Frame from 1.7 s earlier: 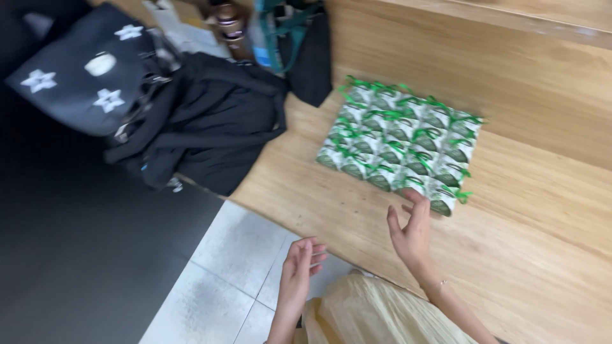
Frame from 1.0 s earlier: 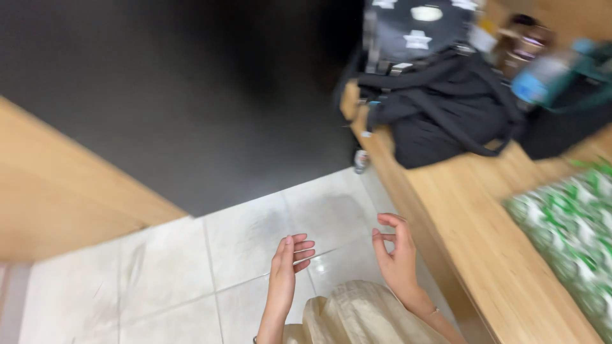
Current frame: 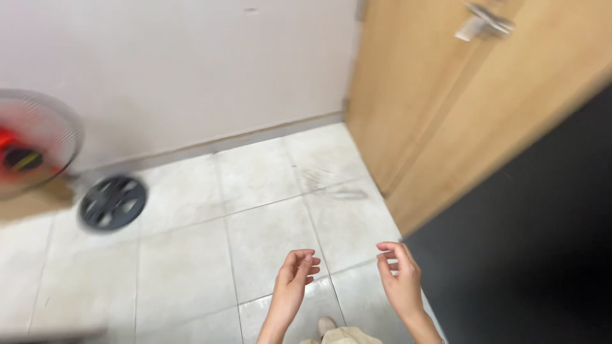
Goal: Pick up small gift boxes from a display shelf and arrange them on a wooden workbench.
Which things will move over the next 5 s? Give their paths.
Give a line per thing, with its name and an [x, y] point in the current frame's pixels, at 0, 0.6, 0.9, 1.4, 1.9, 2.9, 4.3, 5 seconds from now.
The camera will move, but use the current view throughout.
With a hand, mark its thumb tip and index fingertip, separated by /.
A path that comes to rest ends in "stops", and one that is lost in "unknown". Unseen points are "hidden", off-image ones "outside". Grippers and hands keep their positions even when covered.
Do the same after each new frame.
left hand: [309, 253]/[315, 251] [177, 262]/[180, 255] [103, 247]/[104, 242] [12, 220]/[11, 218] outside outside outside outside
right hand: [381, 255]/[379, 247] [217, 213]/[210, 211] [138, 192]/[132, 191] [28, 179]/[22, 181] outside outside outside outside

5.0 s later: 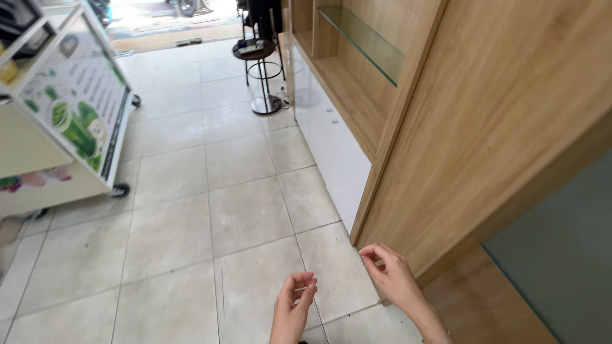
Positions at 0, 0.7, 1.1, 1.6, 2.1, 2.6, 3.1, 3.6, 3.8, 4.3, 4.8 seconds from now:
green and white leaf-print gift box with ribbon: hidden outside outside outside outside outside [371, 24] [369, 69] [363, 79] [341, 127] [328, 146]
left hand: [312, 286]/[311, 277] [304, 125]/[307, 122] [329, 72]/[333, 70] [373, 23]/[380, 17] [381, 14]/[389, 9] [380, 13]/[393, 11] [355, 11]/[383, 7] [357, 51]/[376, 51] [352, 54]/[373, 51] [328, 74]/[351, 87] [308, 111]/[333, 134]
right hand: [365, 259]/[363, 256] [330, 117]/[330, 116] [350, 64]/[349, 61] [389, 34]/[389, 26] outside outside outside/[389, 3] [348, 49]/[375, 64] [349, 65]/[365, 75] [330, 103]/[338, 118] [317, 124]/[312, 126]

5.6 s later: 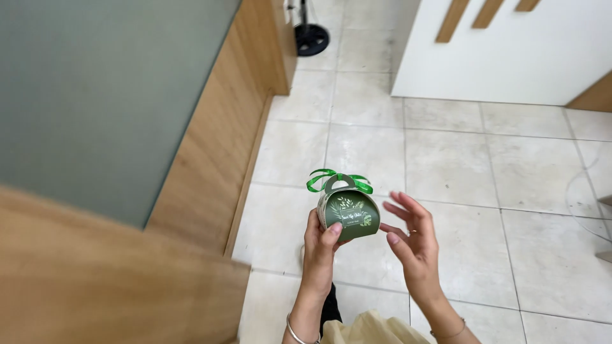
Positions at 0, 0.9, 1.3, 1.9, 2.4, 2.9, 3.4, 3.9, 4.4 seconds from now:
green and white leaf-print gift box with ribbon: [348, 210] outside outside outside outside outside outside outside outside
left hand: [336, 224]/[338, 205] outside outside outside outside outside outside outside outside
right hand: [392, 231]/[406, 194] outside outside outside outside outside outside outside outside

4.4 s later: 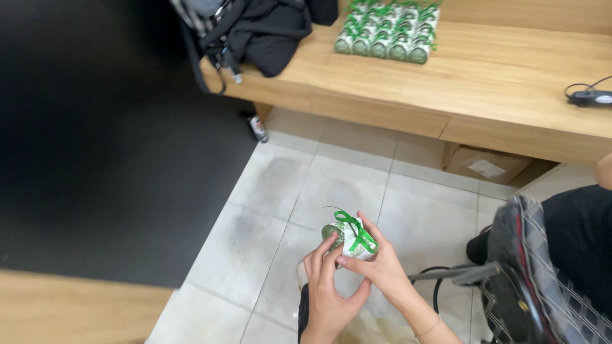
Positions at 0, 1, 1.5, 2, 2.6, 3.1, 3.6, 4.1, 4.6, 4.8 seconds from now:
green and white leaf-print gift box with ribbon: [350, 239] [340, 62] [342, 41] [342, 53] [345, 55] [344, 50] [344, 50] [344, 50] hidden hidden
left hand: [364, 278]/[343, 244] [332, 73]/[335, 52] [334, 52]/[335, 31] [334, 62]/[337, 47] [337, 65]/[340, 52] [326, 64]/[325, 50] [315, 82]/[311, 76] [285, 126]/[278, 124] [227, 210]/[217, 211] [205, 271]/[192, 280]
right hand: [342, 260]/[356, 214] [349, 75]/[346, 60] [349, 55]/[351, 38] [345, 64]/[352, 51] [349, 66]/[360, 53] [353, 68]/[361, 53] [347, 75]/[345, 70] [306, 111]/[298, 111] [242, 178]/[233, 181] [223, 222]/[212, 229]

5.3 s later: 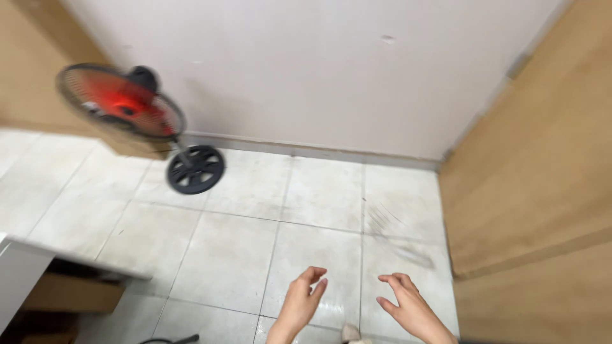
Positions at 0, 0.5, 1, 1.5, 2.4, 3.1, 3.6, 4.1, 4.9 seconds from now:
left hand: [324, 279]/[323, 271] [241, 254]/[238, 248] [109, 200]/[105, 199] [52, 153]/[50, 156] outside outside outside outside outside
right hand: [379, 299]/[380, 279] [283, 234]/[278, 224] [156, 182]/[149, 174] [77, 142]/[67, 139] outside outside outside outside outside

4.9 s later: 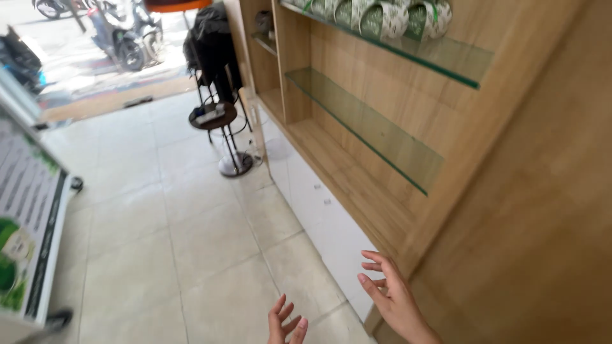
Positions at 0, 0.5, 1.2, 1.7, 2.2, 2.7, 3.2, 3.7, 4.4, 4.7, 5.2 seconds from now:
green and white leaf-print gift box with ribbon: [382, 19] [382, 19] [382, 19] [377, 20] [349, 84] [361, 123] [349, 111] [341, 112] [327, 129] [330, 130] [329, 155]
left hand: [305, 317]/[281, 298] [306, 135]/[305, 120] outside outside [352, 46]/[356, 46] [326, 94]/[334, 74] [324, 113]/[332, 88] [326, 110]/[342, 113] [311, 102]/[325, 118] [310, 108]/[325, 120] [307, 140]/[335, 138]
right hand: [360, 279]/[362, 256] [347, 144]/[352, 126] [378, 38]/[390, 18] [360, 63]/[373, 35] [329, 81]/[376, 79] [349, 110]/[372, 118] [337, 104]/[363, 113] [317, 107]/[335, 100] [320, 127]/[338, 125] [314, 125]/[342, 121] [307, 143]/[324, 142]

